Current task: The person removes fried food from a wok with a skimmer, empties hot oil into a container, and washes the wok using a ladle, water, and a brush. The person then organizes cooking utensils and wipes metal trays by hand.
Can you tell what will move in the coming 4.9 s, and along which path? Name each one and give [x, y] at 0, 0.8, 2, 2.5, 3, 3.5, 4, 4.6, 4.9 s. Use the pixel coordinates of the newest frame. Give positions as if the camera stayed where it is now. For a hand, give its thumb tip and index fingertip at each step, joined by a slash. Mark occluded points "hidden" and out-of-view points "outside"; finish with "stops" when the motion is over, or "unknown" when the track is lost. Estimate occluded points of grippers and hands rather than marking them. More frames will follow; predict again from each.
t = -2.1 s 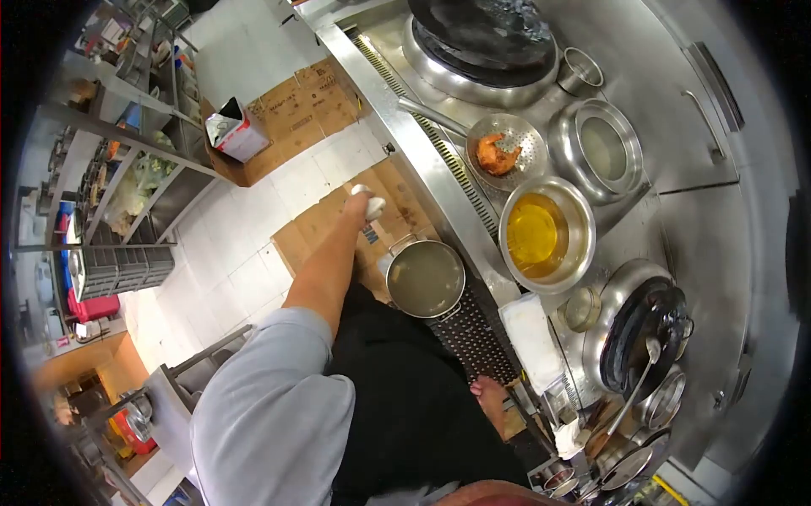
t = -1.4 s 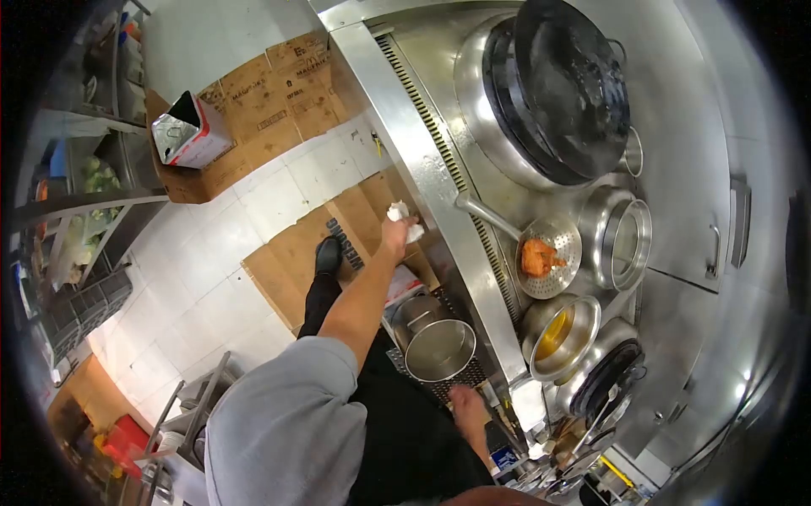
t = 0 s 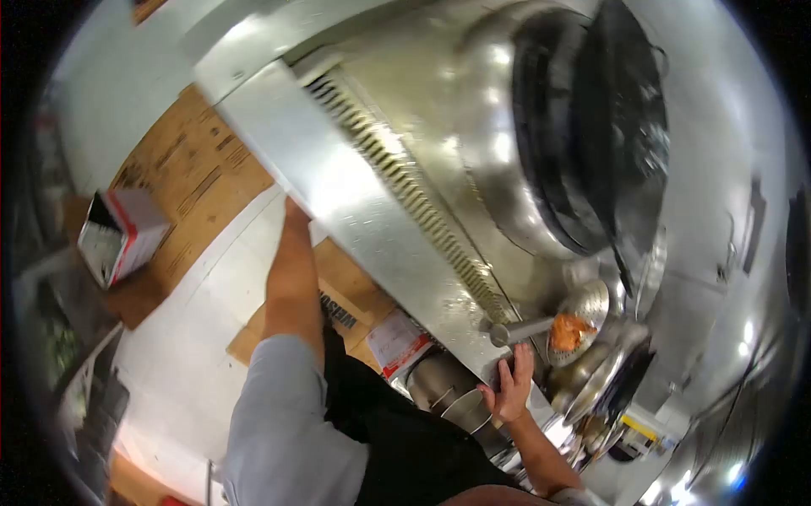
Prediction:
white cloth: [309, 232] [326, 353] [508, 338] [532, 430] [554, 433] [554, 470] [515, 454] [426, 466] [413, 457]
perforated steel skimmer: [575, 324] [575, 324] [564, 304] [594, 367] [606, 382] [621, 396] [581, 382] [578, 331] [578, 331]
orange fried food: [569, 331] [569, 331] [565, 322] [593, 389] [606, 401] [625, 428] [630, 459] outside outside
long steel ladle with wooden grip: [613, 419] [613, 419] [613, 419] [613, 419] [617, 414] [618, 424] [551, 459] outside outside
left hand: [305, 173]/[314, 168] [342, 354]/[340, 343] [506, 351]/[509, 333] [541, 428]/[538, 417] [562, 430]/[557, 419] [559, 473]/[559, 457] [521, 459]/[519, 443] [418, 473]/[431, 459] [349, 457]/[361, 447]
right hand: [481, 380]/[505, 353] [501, 398]/[526, 372] outside [507, 502]/[503, 500] [602, 449]/[609, 442] [592, 481]/[611, 465] [552, 505]/[551, 494] outside outside

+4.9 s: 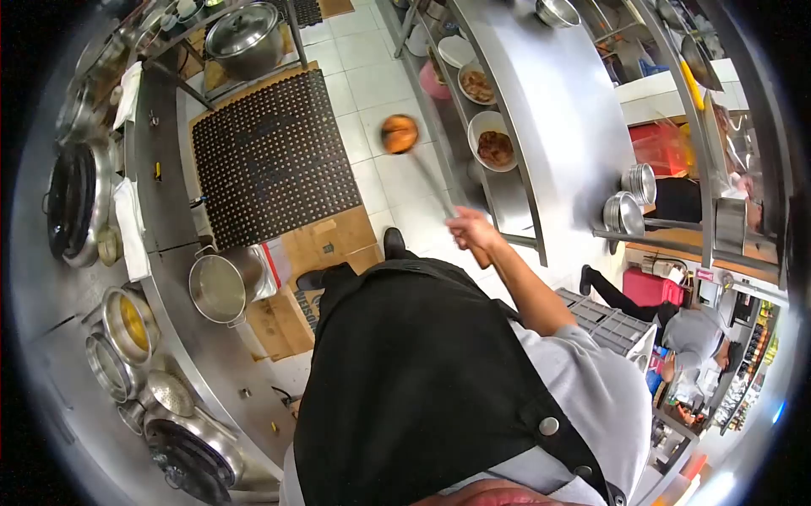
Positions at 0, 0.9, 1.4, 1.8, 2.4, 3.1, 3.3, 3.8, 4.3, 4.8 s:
white cloth: [269, 344] [296, 336] [224, 272] [127, 226] [91, 196] [71, 204] [70, 199] [73, 202] [100, 206] [102, 198]
orange fried food: [399, 133] [489, 130] [446, 114] hidden hidden hidden hidden hidden hidden hidden
long steel ladle with wooden grip: [437, 192] [504, 164] [396, 101] [134, 81] hidden [60, 105] [57, 112] hidden hidden [57, 114]
left hand: [320, 341]/[309, 334] [305, 329]/[299, 330] [229, 270]/[224, 270] [131, 214]/[128, 221] [88, 194]/[92, 198] [62, 221]/[70, 203] [61, 212]/[69, 200] [68, 204]/[72, 199] [97, 198]/[100, 204] [101, 182]/[106, 197]
right hand: [446, 220]/[444, 213] [490, 178]/[503, 165] [395, 138]/[405, 117] [161, 89]/[172, 87] unknown

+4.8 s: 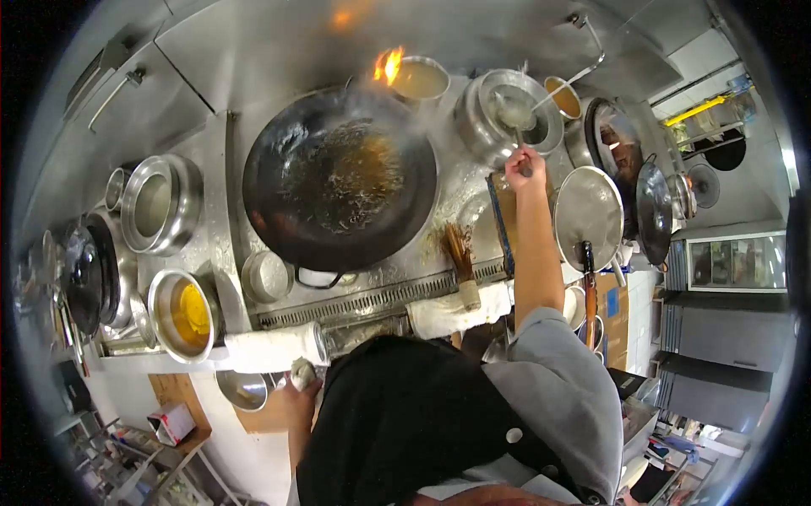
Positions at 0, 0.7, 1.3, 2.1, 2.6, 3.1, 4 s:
white cloth: [302, 373] [272, 383] [267, 395] [305, 276] [287, 271] [293, 274] [291, 279]
long steel ladle with wooden grip: [520, 139] [435, 210] [497, 246] [508, 242] stops
bamboo wok brush: [461, 263] [461, 263] [461, 263] [317, 204] [322, 132] [322, 130] [310, 126]
left hand: [319, 382]/[304, 370] [284, 391]/[267, 373] [283, 400]/[271, 389] [304, 265]/[306, 265] [288, 264]/[290, 268] [297, 265]/[287, 268] [302, 273]/[293, 267]
right hand: [524, 145]/[526, 151] [458, 265]/[455, 272] [475, 290]/[492, 274] [325, 222]/[336, 215] [334, 167]/[343, 163] [332, 158]/[341, 151] [328, 154]/[330, 142]

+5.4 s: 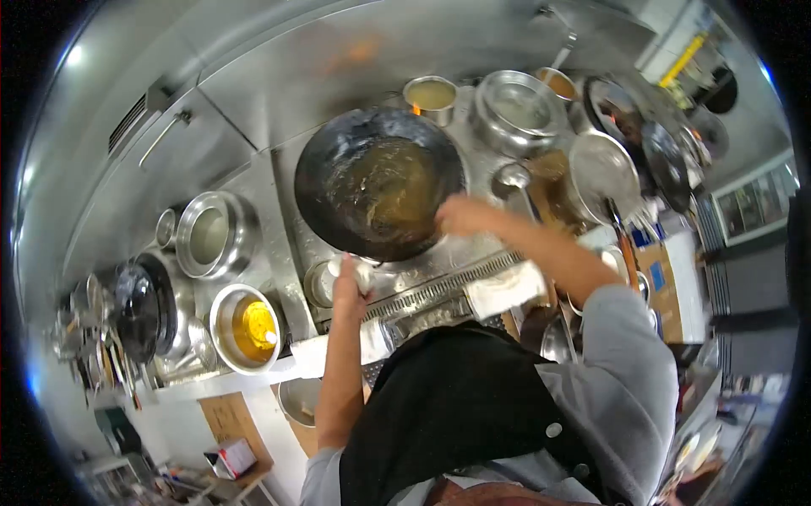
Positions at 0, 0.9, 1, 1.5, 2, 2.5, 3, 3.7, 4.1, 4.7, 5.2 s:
white cloth: [351, 275] [320, 260] [320, 256] [322, 231] [364, 226] [320, 274] [374, 264] [379, 283] [396, 325] [392, 269] [287, 404]
long steel ladle with wooden grip: [532, 213] [532, 213] [532, 213] [532, 213] [532, 213] [532, 213] [532, 228] [536, 130] [544, 109] [509, 64] [275, 153]
black two-handled wok: [379, 183] [379, 186] [376, 183] [379, 166] [407, 155] [370, 201] [387, 179] [384, 184] stops
bamboo wok brush: [424, 221] [548, 311] [550, 307] [555, 250] [504, 123] [511, 193] [509, 248] stops
left hand: [346, 251]/[363, 259] [333, 253]/[331, 254] [334, 250]/[332, 251] [335, 227]/[329, 221] [385, 224]/[360, 216] [333, 269]/[328, 264] [378, 243]/[383, 247] [370, 266]/[380, 267] [399, 315]/[398, 310] [380, 251]/[394, 257] [294, 404]/[289, 394]
right hand: [445, 224]/[439, 219] [548, 340]/[560, 325] [551, 339]/[563, 325] [564, 283]/[571, 267] [506, 147]/[510, 144] [524, 215]/[526, 213] [545, 284]/[552, 268] [533, 149]/[531, 145] [538, 130]/[538, 131] [508, 95]/[508, 93] [262, 227]/[257, 195]

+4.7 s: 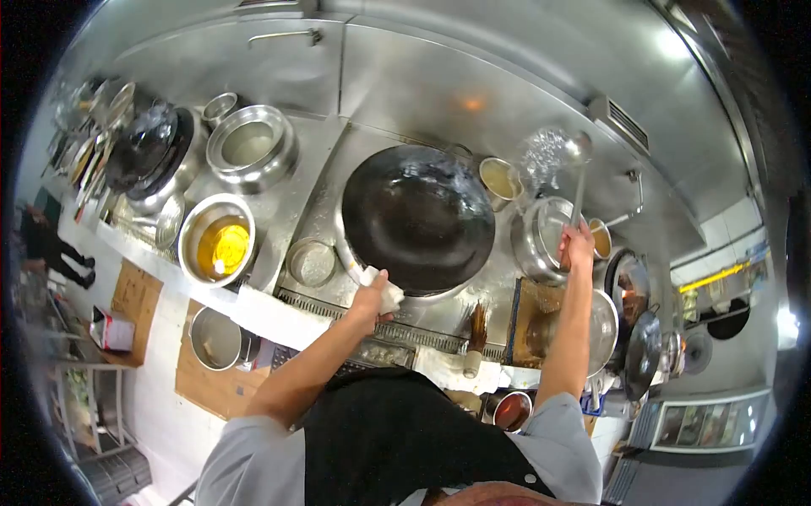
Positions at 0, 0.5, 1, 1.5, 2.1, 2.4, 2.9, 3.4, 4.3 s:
white cloth: [381, 290] [209, 329] [167, 366] [209, 357] [222, 406] [256, 362] [321, 309] [382, 288] hidden
long steel ladle with wooden grip: [578, 200] [349, 127] [248, 169] [332, 166] [531, 299] [566, 296] [566, 259] [548, 265] [508, 341]
left hand: [384, 269]/[389, 282] [216, 333]/[217, 323] [172, 362]/[170, 356] [214, 363]/[212, 356] [232, 406]/[229, 404] [269, 373]/[263, 362] [326, 297]/[330, 304] [394, 273]/[395, 281] outside
right hand: [565, 223]/[565, 222] [315, 175]/[331, 147] [230, 174]/[229, 179] [300, 183]/[308, 180] [497, 344]/[504, 331] [546, 320]/[545, 322] [556, 253]/[554, 256] [559, 294]/[553, 303] [490, 383]/[498, 365]

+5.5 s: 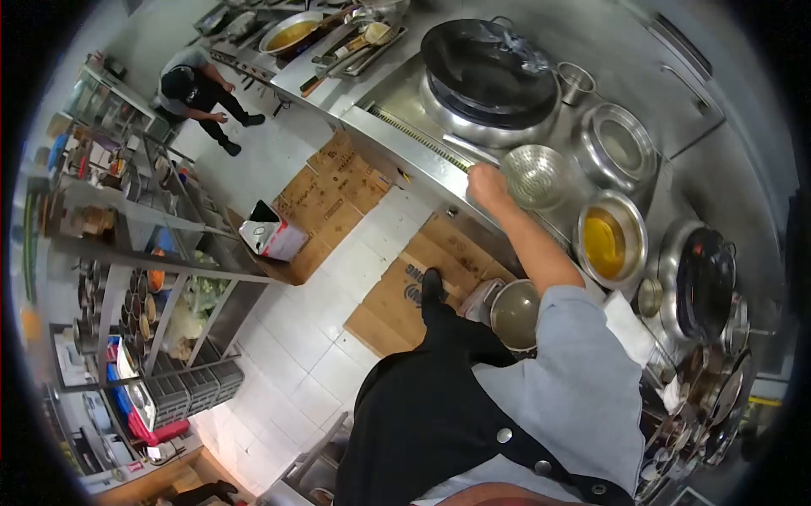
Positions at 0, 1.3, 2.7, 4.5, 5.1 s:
white cloth: hidden [306, 80] [310, 77] [407, 154] [288, 76]
perforated steel skimmer: [535, 177] [480, 63] [473, 51] [662, 272] [546, 84]
left hand: [361, 419]/[357, 421] [312, 75]/[316, 81] [313, 75]/[320, 79] [406, 161]/[404, 147] [292, 67]/[296, 72]
right hand: [474, 176]/[474, 177] [440, 73]/[434, 59] [436, 110]/[422, 114] [630, 342]/[638, 345] [358, 70]/[363, 81]

